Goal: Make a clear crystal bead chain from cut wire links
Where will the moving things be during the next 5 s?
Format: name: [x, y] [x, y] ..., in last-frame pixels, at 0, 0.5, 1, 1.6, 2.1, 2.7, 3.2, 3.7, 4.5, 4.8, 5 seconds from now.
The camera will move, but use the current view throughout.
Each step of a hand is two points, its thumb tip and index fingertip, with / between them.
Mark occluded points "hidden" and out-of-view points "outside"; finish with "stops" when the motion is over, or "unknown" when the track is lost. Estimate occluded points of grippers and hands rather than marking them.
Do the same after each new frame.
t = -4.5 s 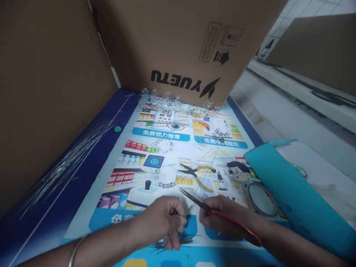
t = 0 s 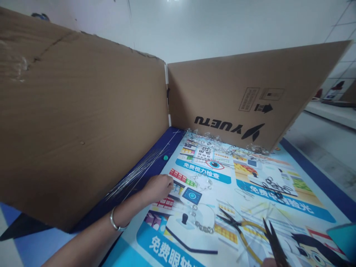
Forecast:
small bunch of thin silver wires: hidden hidden [272, 224] [275, 224] [274, 223] [276, 223] [273, 222] [271, 219] [270, 215] [269, 200] [266, 178]
left hand: [169, 186]/[170, 191] [181, 185]/[178, 190] [259, 235]/[243, 211] [258, 230]/[249, 219] [253, 223]/[248, 221] [257, 220]/[252, 219] [251, 212]/[251, 213] [250, 213]/[249, 214] [248, 214]/[249, 211] [250, 200]/[247, 200] [253, 190]/[253, 192]

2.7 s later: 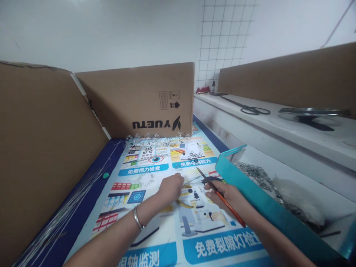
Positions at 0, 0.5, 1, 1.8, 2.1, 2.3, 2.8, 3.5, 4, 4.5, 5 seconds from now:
red-handled scissors: [219, 194] [218, 194] [219, 194] [219, 194] [219, 193] [218, 193] [210, 203] [207, 210] stops
small bunch of thin silver wires: [191, 180] [190, 180] [189, 179] [189, 177] [185, 168] [179, 155] [159, 152] [162, 186] [166, 190] [163, 193] [169, 189]
left hand: [182, 185]/[181, 187] [179, 182]/[180, 183] [179, 183]/[179, 184] [178, 185]/[179, 182] [175, 174]/[176, 175] [175, 167]/[175, 168] [162, 160]/[165, 164] [166, 199]/[172, 206] [170, 206]/[176, 212] [168, 208]/[175, 212] [169, 211]/[175, 220]
right hand: [208, 193]/[206, 190] [207, 193]/[206, 190] [207, 193]/[205, 190] [207, 193]/[206, 190] [207, 191]/[206, 189] [207, 192]/[206, 189] [204, 200]/[202, 199] [202, 205]/[200, 200] [202, 206]/[200, 200] stops

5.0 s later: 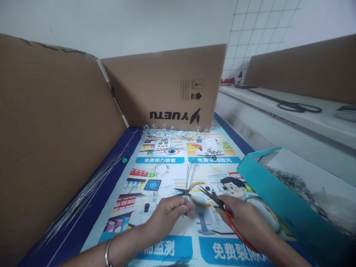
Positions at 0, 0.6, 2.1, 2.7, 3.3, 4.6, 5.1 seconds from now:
red-handled scissors: [225, 210] [220, 237] [221, 244] [220, 247] [218, 242] [212, 241] [238, 266]
small bunch of thin silver wires: [189, 184] [188, 202] [192, 221] [185, 226] [182, 226] [181, 222] [182, 219]
left hand: [189, 206]/[194, 217] [186, 219]/[189, 228] [187, 231]/[185, 232] [187, 229]/[184, 233] [186, 228]/[181, 230] [184, 223]/[180, 228] [184, 218]/[181, 229]
right hand: [220, 208]/[217, 201] [206, 248]/[211, 239] [199, 242]/[197, 251] [197, 241]/[200, 254] [199, 245]/[199, 254] [195, 244]/[194, 251] outside

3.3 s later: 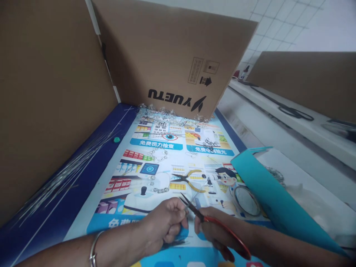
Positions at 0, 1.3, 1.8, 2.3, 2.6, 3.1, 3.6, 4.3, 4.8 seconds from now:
red-handled scissors: [212, 222] [210, 223] [226, 241] [231, 248] [227, 236] stops
small bunch of thin silver wires: [184, 211] [182, 206] [185, 205] [184, 203] [181, 203] [183, 203] [181, 209] [179, 209] [177, 204]
left hand: [189, 212]/[182, 214] [186, 208]/[181, 212] [190, 205]/[182, 213] [189, 201]/[181, 211] [184, 202]/[177, 210] [184, 204]/[179, 213] [185, 208]/[177, 217] [180, 210]/[177, 217] [178, 207]/[178, 215]
right hand: [199, 226]/[196, 233] [196, 226]/[193, 231] [230, 250]/[225, 249] [242, 243]/[236, 242] [213, 187]/[204, 187] [206, 184]/[204, 188] [183, 184]/[181, 184] [179, 185]/[182, 184] [180, 186]/[179, 184]

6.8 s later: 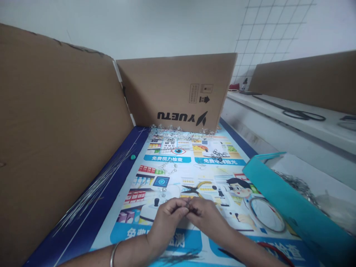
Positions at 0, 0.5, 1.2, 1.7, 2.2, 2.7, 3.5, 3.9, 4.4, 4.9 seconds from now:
small bunch of thin silver wires: [187, 205] [187, 205] [187, 205] [184, 207] [189, 211] [182, 215] [173, 193] [184, 206] stops
left hand: [187, 208]/[188, 211] [187, 208]/[186, 214] [188, 209]/[188, 213] [186, 212]/[188, 215] [188, 213]/[191, 219] [188, 215]/[184, 221] [177, 196]/[175, 199] [186, 212]/[184, 215] stops
right hand: [189, 212]/[190, 219] [190, 207]/[184, 202] [189, 205]/[189, 212] [187, 206]/[186, 211] [191, 205]/[189, 209] [196, 223]/[196, 226] [199, 227]/[196, 232] [191, 220]/[192, 224] [190, 221]/[192, 227] [190, 220]/[190, 225]

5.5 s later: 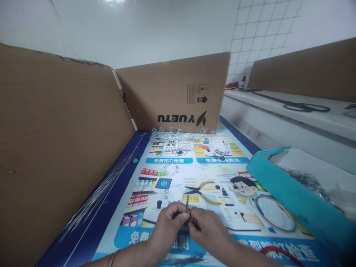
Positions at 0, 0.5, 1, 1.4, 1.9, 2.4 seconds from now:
small bunch of thin silver wires: [187, 206] [188, 206] [188, 207] [188, 207] [186, 206] [179, 206]
left hand: [189, 215]/[187, 218] [189, 214]/[187, 217] [189, 215]/[187, 218] [189, 215]/[187, 218] [189, 214]/[186, 217] [178, 211]/[179, 216]
right hand: [194, 222]/[193, 226] [194, 222]/[192, 226] [193, 222]/[192, 225] [194, 222]/[193, 226] [196, 221]/[195, 225] [194, 250]/[198, 257]

